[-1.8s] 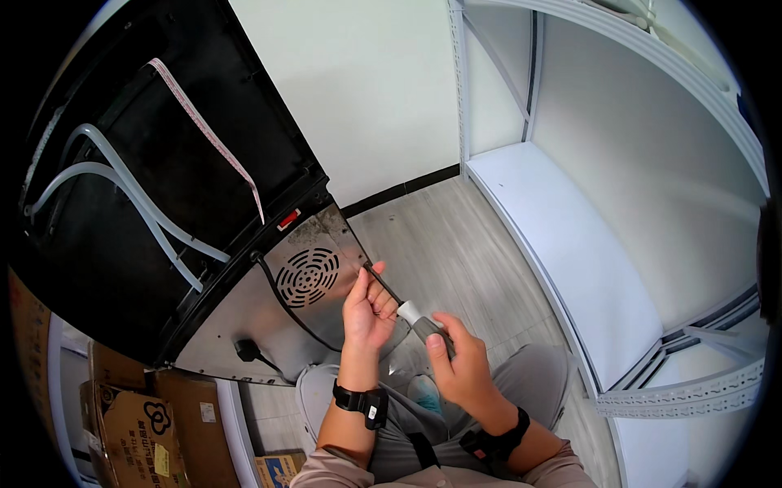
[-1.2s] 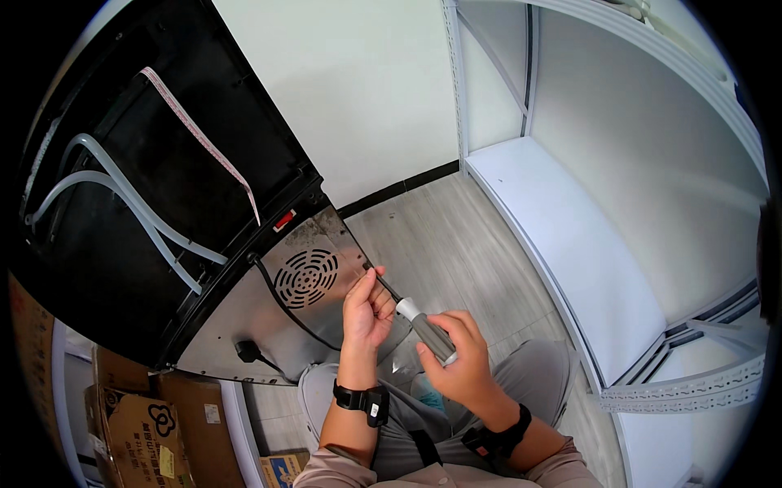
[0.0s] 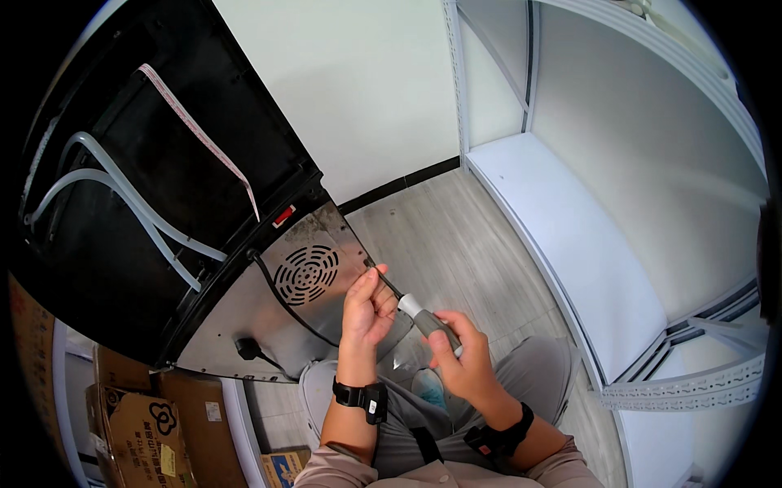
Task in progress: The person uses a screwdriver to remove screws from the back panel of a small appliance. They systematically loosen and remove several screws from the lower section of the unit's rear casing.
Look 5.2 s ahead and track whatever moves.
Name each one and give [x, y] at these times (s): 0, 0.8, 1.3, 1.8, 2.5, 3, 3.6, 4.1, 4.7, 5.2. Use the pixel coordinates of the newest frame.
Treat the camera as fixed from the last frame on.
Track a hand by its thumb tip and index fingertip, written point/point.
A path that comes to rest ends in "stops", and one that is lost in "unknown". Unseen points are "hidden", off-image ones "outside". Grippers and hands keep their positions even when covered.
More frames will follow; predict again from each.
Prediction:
gray and white screwdriver: [414, 309] [419, 310] [415, 316] [417, 313] [431, 307] [421, 312] stops
right hand: [426, 344]/[435, 319] [438, 336]/[440, 318] [428, 343]/[440, 313] [434, 338]/[435, 319] [450, 333]/[450, 316] [439, 338]/[443, 318] stops

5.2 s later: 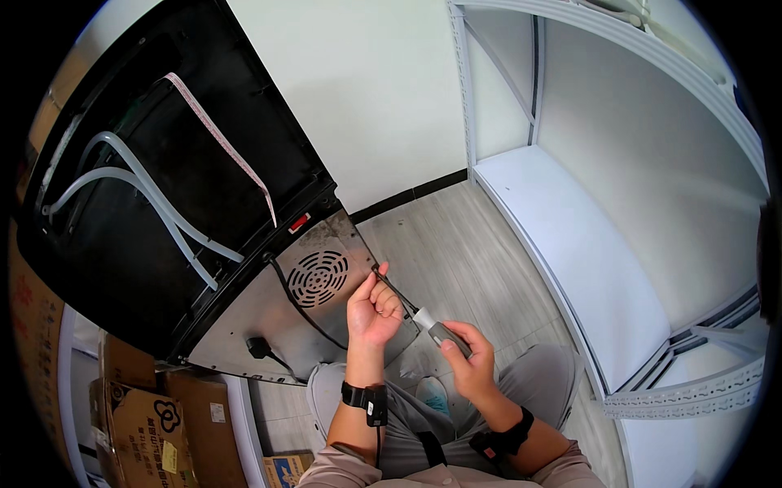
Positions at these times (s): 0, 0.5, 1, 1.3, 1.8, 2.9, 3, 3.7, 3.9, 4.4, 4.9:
gray and white screwdriver: [425, 320] [433, 321] [452, 309] [447, 318] [435, 334] [432, 335] stops
left hand: [370, 274]/[382, 266] [372, 273]/[382, 268] [404, 301]/[407, 307] [398, 306]/[404, 316] [389, 305]/[406, 304] [397, 305]/[412, 304] stops
right hand: [445, 342]/[445, 327] [455, 343]/[453, 328] [471, 331]/[469, 318] [465, 343]/[464, 328] [455, 351]/[452, 341] [450, 348]/[446, 342] [449, 347]/[445, 341] [446, 345]/[443, 338] [445, 345]/[442, 338] [438, 356]/[445, 335] [444, 348]/[440, 344]

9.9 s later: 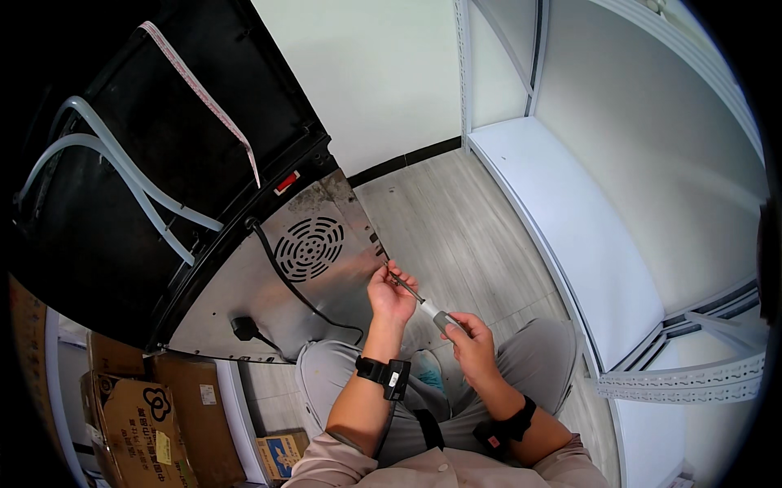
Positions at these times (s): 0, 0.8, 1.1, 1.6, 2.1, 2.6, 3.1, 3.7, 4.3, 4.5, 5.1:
gray and white screwdriver: [430, 309] [436, 307] [447, 299] [449, 298] [435, 302] [426, 287] stops
handful of small screws: [396, 281] [399, 288] [417, 290] hidden hidden hidden hidden hidden hidden hidden hidden
left hand: [385, 266]/[392, 265] [388, 276]/[393, 276] [404, 279]/[414, 277] [349, 249]/[382, 245] [344, 247]/[373, 241] [348, 245]/[382, 233] stops
right hand: [450, 327]/[447, 317] [453, 325]/[452, 315] [463, 321]/[461, 311] [466, 321]/[464, 309] [451, 328]/[452, 310] [446, 316]/[445, 298] stops

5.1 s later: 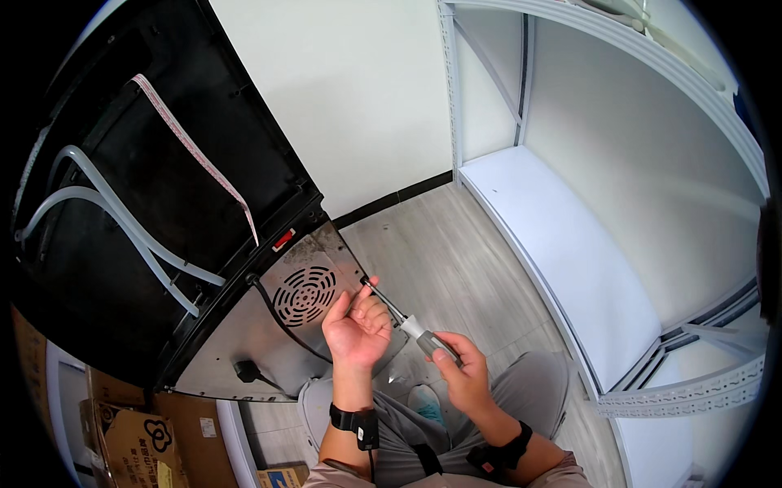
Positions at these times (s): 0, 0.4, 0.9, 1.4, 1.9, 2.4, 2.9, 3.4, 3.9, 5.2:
left hand: [344, 292]/[374, 279] [343, 292]/[374, 279] [343, 292]/[374, 279] [343, 291]/[374, 280] [352, 292]/[378, 283] [377, 293]/[393, 305] stops

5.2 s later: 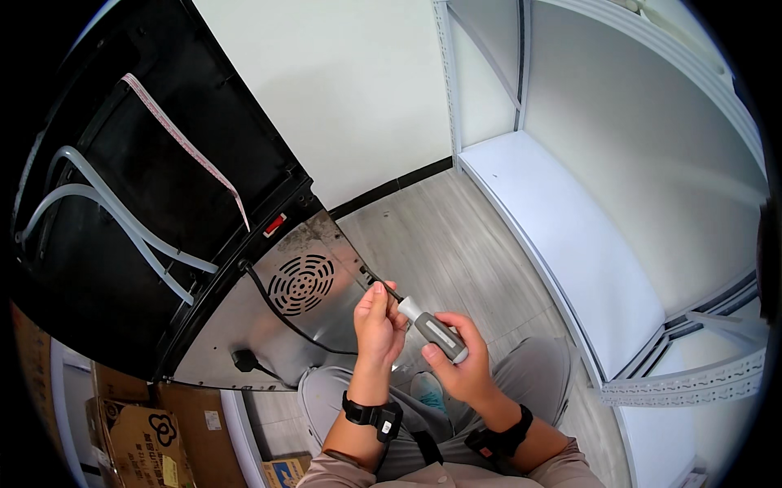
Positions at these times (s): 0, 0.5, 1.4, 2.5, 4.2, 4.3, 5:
gray and white screwdriver: [413, 311] [414, 313] [436, 328] [440, 336] [430, 340] stops
left hand: [378, 283]/[393, 288] [377, 281]/[392, 287] [361, 280]/[377, 280] [406, 307]/[422, 311] [406, 317]/[419, 322] stops
right hand: [428, 347]/[440, 318] [431, 345]/[439, 320] [463, 349]/[464, 332] [451, 356]/[455, 339] [437, 351]/[440, 340] stops

